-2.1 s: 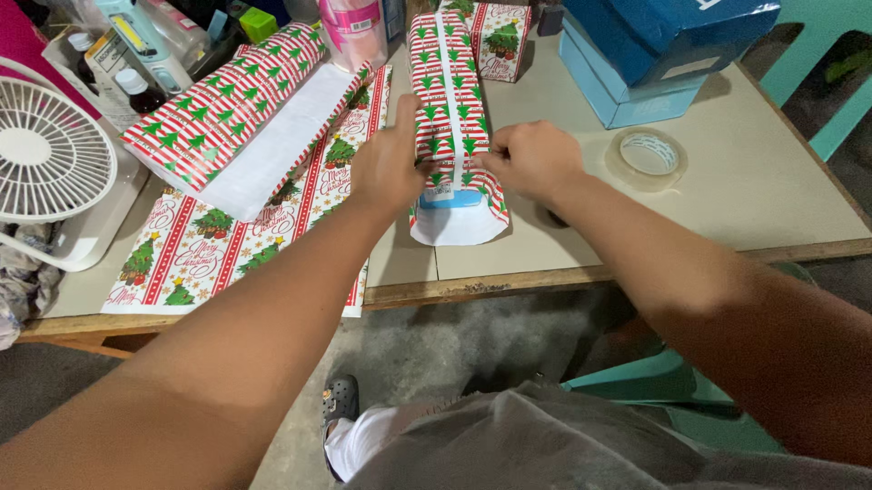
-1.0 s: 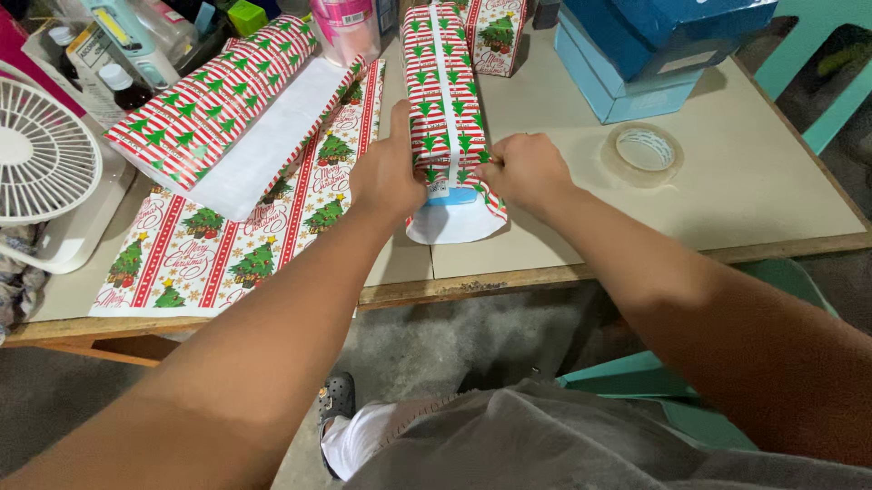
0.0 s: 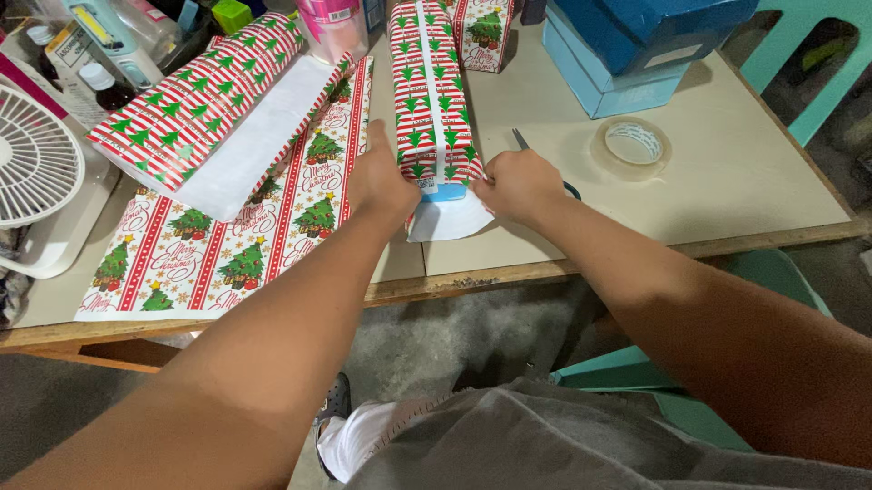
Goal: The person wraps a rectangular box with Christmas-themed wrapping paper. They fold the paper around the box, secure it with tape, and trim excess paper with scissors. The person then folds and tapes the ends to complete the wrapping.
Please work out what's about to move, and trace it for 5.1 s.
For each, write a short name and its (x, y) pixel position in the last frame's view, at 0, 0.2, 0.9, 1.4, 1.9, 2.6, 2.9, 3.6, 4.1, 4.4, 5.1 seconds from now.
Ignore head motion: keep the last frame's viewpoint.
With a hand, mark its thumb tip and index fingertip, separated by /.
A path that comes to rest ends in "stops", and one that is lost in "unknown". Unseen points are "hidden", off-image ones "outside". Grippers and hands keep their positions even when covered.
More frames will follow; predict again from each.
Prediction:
box wrapped in red-striped Christmas tree paper: (435, 112) (439, 111) (444, 103) (418, 116) (418, 115) (413, 111) (417, 107) (413, 109) (414, 113) (416, 106) (415, 115)
left hand: (406, 185)/(376, 125) (414, 180)/(369, 144) (402, 176)/(390, 128) (376, 178)/(344, 145) (388, 174)/(341, 123) (375, 166)/(328, 124) (379, 170)/(338, 133) (388, 167)/(345, 124) (385, 170)/(346, 120) (387, 172)/(353, 122) (402, 182)/(365, 109)
right hand: (475, 190)/(495, 201) (471, 190)/(493, 193) (460, 166)/(473, 131) (432, 167)/(435, 130) (428, 164)/(431, 130) (397, 157)/(398, 141) (393, 161)/(404, 149) (390, 166)/(401, 141) (401, 187)/(394, 141) (402, 184)/(394, 133) (419, 183)/(404, 121)

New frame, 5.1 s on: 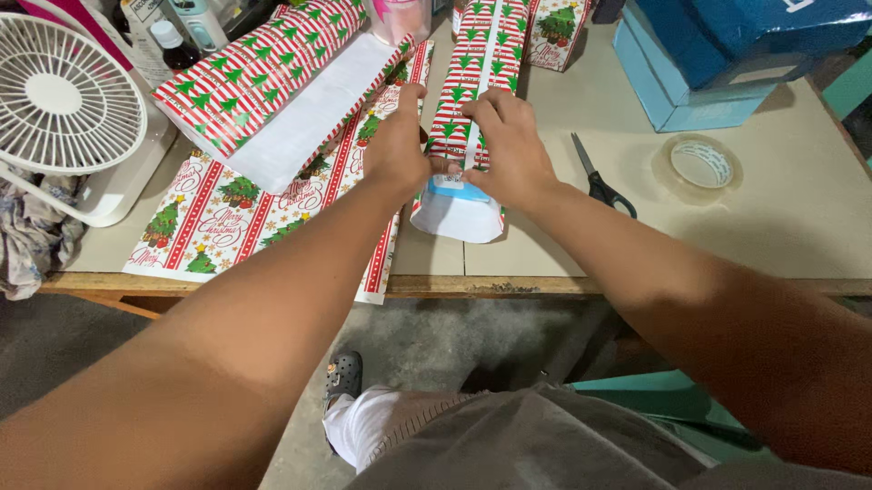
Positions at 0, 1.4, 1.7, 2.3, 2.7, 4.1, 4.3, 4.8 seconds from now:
box wrapped in red-striped Christmas tree paper: (477, 106) (477, 103) (475, 102) (471, 102) (480, 103) (501, 125) (500, 124) (510, 118)
left hand: (453, 175)/(425, 94) (426, 162)/(399, 101) (428, 165)/(394, 119) (425, 162)/(381, 129) (423, 171)/(375, 125) (466, 188)/(455, 106) (462, 185)/(460, 105) (471, 197)/(464, 102)
right hand: (469, 177)/(465, 111) (458, 183)/(455, 94) (440, 160)/(461, 91) (453, 182)/(453, 93) (468, 181)/(458, 90) (507, 197)/(524, 125) (506, 198)/(519, 127) (501, 206)/(515, 119)

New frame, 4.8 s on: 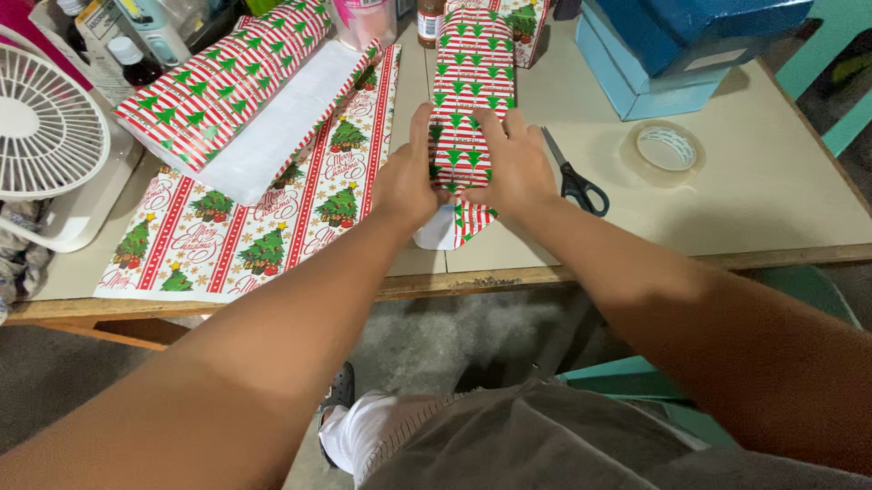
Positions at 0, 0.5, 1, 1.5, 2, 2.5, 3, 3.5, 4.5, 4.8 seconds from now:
left hand: (441, 196)/(426, 103) (445, 196)/(422, 105) (442, 193)/(434, 98) (441, 187)/(433, 103) (440, 187)/(417, 103) (443, 195)/(394, 111) (419, 179)/(405, 120) (409, 174)/(415, 115) (403, 206)/(387, 164) (402, 219)/(394, 175)
right hand: (470, 202)/(477, 116) (472, 201)/(478, 113) (481, 194)/(495, 105) (490, 189)/(497, 103) (480, 180)/(491, 109) (454, 197)/(445, 99) (453, 197)/(437, 107) stops

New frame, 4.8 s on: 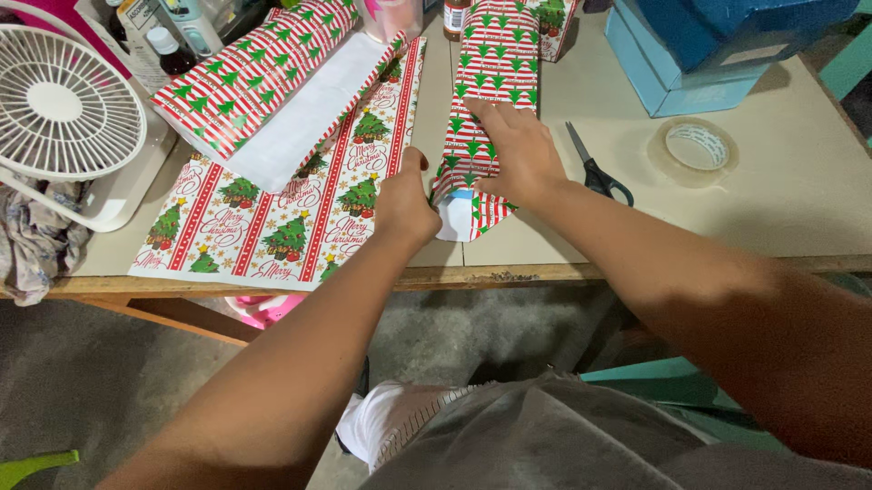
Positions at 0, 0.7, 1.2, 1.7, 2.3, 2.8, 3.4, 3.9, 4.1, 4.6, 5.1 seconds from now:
box wrapped in red-striped Christmas tree paper: (493, 109) (493, 107) (497, 113) (513, 91) (497, 97) stops
left hand: (426, 210)/(420, 166) (433, 206)/(379, 138) (454, 174)/(418, 100) (500, 149)/(529, 69) (415, 130)/(374, 79) (475, 170)/(429, 95) (473, 171)/(449, 90) (467, 176)/(463, 90) (465, 175)/(462, 91) (471, 189)/(455, 83) (476, 184)/(450, 83)
right hand: (480, 190)/(469, 103) (480, 189)/(471, 107) (482, 192)/(472, 103) (508, 153)/(539, 83) (470, 168)/(488, 97) (477, 166)/(494, 109) (474, 165)/(495, 111) (461, 178)/(494, 109) (462, 171)/(496, 109) (480, 165)/(491, 109) (488, 180)/(497, 113)

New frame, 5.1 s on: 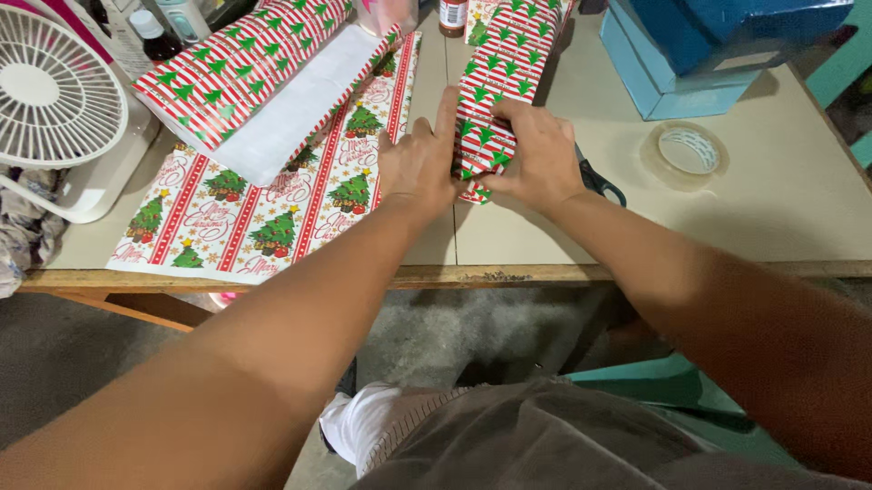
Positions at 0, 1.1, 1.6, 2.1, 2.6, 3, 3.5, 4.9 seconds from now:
box wrapped in red-striped Christmas tree paper: (501, 93) (503, 93) (498, 92) (500, 92) (500, 90) (507, 88) (518, 100) (514, 108)
left hand: (473, 185)/(449, 82) (461, 175)/(435, 136) (452, 174)/(418, 76) (456, 169)/(428, 71) (460, 173)/(429, 84) (449, 155)/(436, 79) (480, 178)/(515, 97) (466, 164)/(400, 150)
right hand: (484, 182)/(496, 113) (480, 181)/(499, 112) (472, 171)/(497, 106) (482, 167)/(506, 92) (473, 163)/(494, 90) (475, 166)/(516, 83) (486, 184)/(527, 102) (485, 186)/(513, 124)

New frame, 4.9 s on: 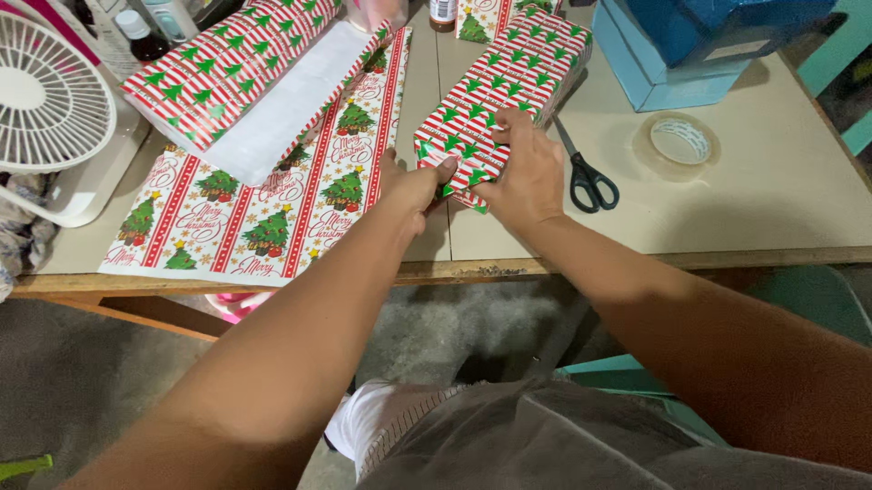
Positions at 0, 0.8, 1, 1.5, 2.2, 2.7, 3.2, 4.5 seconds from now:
left hand: (456, 160)/(390, 148) (449, 149)/(446, 162) (425, 125)/(435, 138) (456, 141)/(454, 139) (434, 153)/(384, 168) (444, 146)/(424, 162) (434, 153)/(404, 169) (430, 168)/(409, 174)
right hand: (475, 181)/(500, 119) (468, 182)/(496, 123) (471, 187)/(496, 124) (457, 186)/(489, 117) (466, 186)/(488, 123) stops

